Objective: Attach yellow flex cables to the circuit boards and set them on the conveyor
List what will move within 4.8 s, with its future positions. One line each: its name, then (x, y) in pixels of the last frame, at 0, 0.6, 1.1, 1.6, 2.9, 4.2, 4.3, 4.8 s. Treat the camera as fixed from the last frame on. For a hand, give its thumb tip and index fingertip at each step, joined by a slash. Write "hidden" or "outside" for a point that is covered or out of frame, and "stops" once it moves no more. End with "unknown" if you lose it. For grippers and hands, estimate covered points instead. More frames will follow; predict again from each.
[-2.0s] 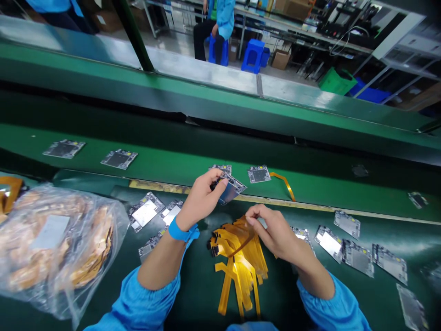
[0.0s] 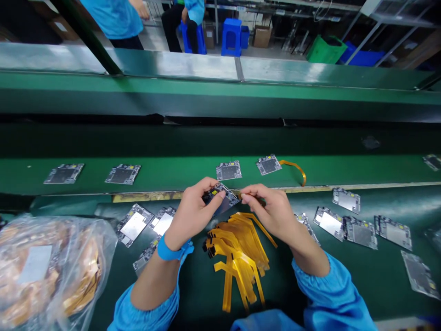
dark circuit board: (222, 198) (224, 200) (224, 202) (225, 202) (208, 183) (224, 159) stops
dark circuit board: (229, 171) (229, 171) (229, 171) (229, 171) (229, 171) (232, 196) (228, 193) (222, 192)
yellow flex cable: (262, 223) (262, 225) (262, 226) (264, 228) hidden (248, 155) stops
left hand: (223, 192)/(221, 195) (226, 194)/(223, 199) (227, 195)/(223, 200) (230, 198)/(224, 200) (201, 177)/(193, 162) (232, 202)/(237, 196) (229, 197)/(227, 206) (226, 194)/(223, 203)
right hand: (244, 196)/(239, 196) (243, 197)/(238, 199) (243, 198)/(238, 202) (244, 200)/(239, 207) (228, 172)/(226, 176) (232, 196)/(235, 190) (232, 193)/(232, 189) (237, 188)/(232, 189)

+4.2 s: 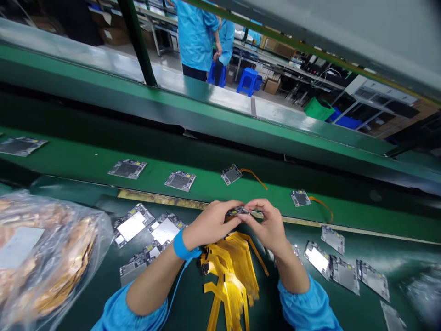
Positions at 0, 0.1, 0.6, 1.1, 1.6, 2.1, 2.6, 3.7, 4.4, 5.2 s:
dark circuit board: (241, 212) (239, 209) (235, 206) (234, 205) (213, 196) (214, 196) (221, 202) (237, 211) (238, 210) hidden
yellow flex cable: hidden hidden hidden hidden hidden (215, 248) (243, 237) (261, 213) (261, 214) hidden
left hand: (241, 218)/(244, 214) (238, 213)/(235, 221) (237, 210)/(232, 218) (236, 208)/(232, 215) (223, 197)/(212, 203) (222, 197)/(217, 199) (225, 202)/(219, 206) (235, 214)/(226, 220) (237, 215)/(217, 215) (227, 196)/(223, 193)
right hand: (242, 213)/(245, 207) (243, 210)/(244, 206) (248, 206)/(243, 206) (245, 208)/(240, 207) (214, 257)/(216, 256) (217, 258)/(214, 262) (234, 248)/(234, 250) (246, 213)/(245, 219) (245, 214)/(244, 222) unknown

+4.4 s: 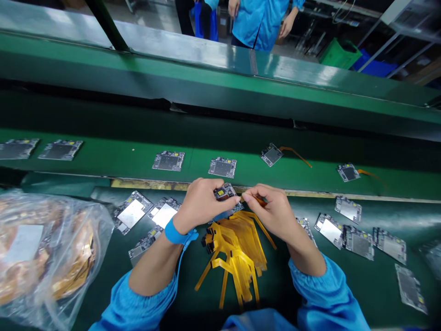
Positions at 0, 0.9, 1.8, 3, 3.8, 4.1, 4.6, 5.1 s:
dark circuit board: (227, 198) hidden (275, 173) stops
dark circuit board: (223, 167) (223, 167) (230, 188) (232, 187) (199, 168) (205, 174) (226, 191) (227, 193)
yellow flex cable: (259, 200) hidden (296, 177) stops
yellow flex cable: hidden hidden hidden hidden (220, 236) (231, 223) (252, 191) (259, 196)
left hand: (236, 196)/(212, 199) (222, 176)/(219, 173) (229, 193)/(235, 180) (234, 192)/(227, 202) (201, 165)/(200, 171) (209, 170)/(206, 175) (230, 191)/(220, 196) (231, 193)/(219, 198)

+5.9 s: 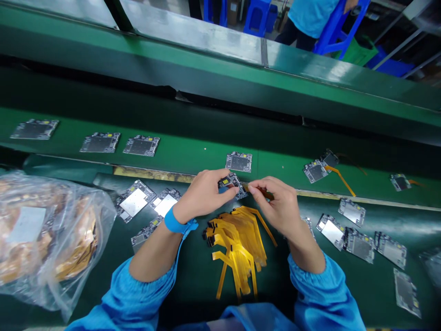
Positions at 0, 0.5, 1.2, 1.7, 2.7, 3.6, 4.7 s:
dark circuit board: (232, 187) (233, 187) (233, 190) (232, 185) (212, 160) (237, 164) (237, 164)
dark circuit board: (238, 162) (238, 162) (238, 162) (238, 162) (264, 169) (231, 182) (207, 166)
yellow flex cable: (266, 194) (266, 195) (267, 197) (259, 183) (237, 136) (258, 143) (258, 143)
left hand: (237, 187)/(224, 192) (237, 188)/(223, 192) (241, 191)/(220, 190) (235, 177)/(221, 186) (214, 158)/(215, 151) (238, 182)/(226, 193) (220, 163)/(201, 176)
right hand: (252, 187)/(247, 190) (252, 188)/(247, 191) (251, 190)/(247, 195) (260, 180)/(260, 171) (268, 177)/(278, 165) (255, 179)/(252, 180) (224, 239)/(228, 233)

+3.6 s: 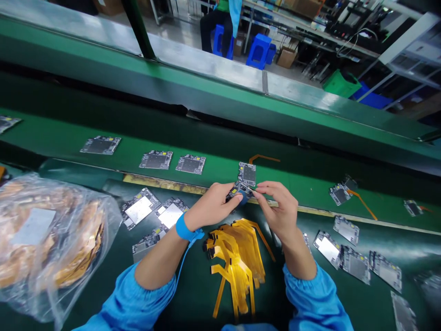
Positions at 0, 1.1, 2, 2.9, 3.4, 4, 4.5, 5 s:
dark circuit board: (239, 193) (219, 179) (224, 181) (241, 199) stops
yellow flex cable: hidden (217, 241) (217, 250) (261, 199) (269, 209) (258, 206) (259, 206) (266, 202)
left hand: (242, 195)/(230, 204) (227, 176)/(210, 187) (227, 179)/(227, 180) (241, 199)/(231, 204) (242, 205)/(232, 207) (243, 206)/(231, 206) (247, 207)/(231, 207) (247, 199)/(238, 203)
right hand: (257, 192)/(255, 193) (224, 251)/(229, 246) (227, 245)/(227, 251) (257, 199)/(252, 202) (254, 203)/(251, 209) (254, 205)/(251, 213) (255, 205)/(253, 213) (251, 204)/(247, 197)

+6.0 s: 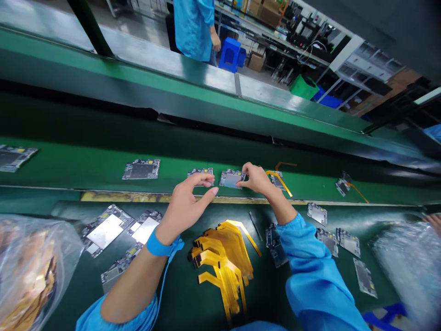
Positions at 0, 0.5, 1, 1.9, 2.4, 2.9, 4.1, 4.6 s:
dark circuit board: (253, 186) (265, 178) stops
dark circuit board: (232, 179) (228, 199) (225, 195) (203, 182) (201, 180) (199, 181) (217, 202) (218, 203)
yellow flex cable: hidden hidden hidden (207, 244) (206, 239) (211, 232) (237, 202) (238, 201)
left hand: (216, 187)/(215, 180) (227, 201)/(219, 210) (225, 198)/(215, 207) (204, 180)/(202, 186) (198, 178)/(198, 182) (201, 179)/(199, 183) (221, 200)/(212, 208) (222, 202)/(212, 210)
right hand: (237, 184)/(242, 173) (233, 199)/(234, 193) (238, 192)/(236, 194) (209, 247)/(213, 242) (208, 238)/(211, 239) (211, 230)/(211, 234) (236, 200)/(235, 206) (236, 199)/(234, 204)

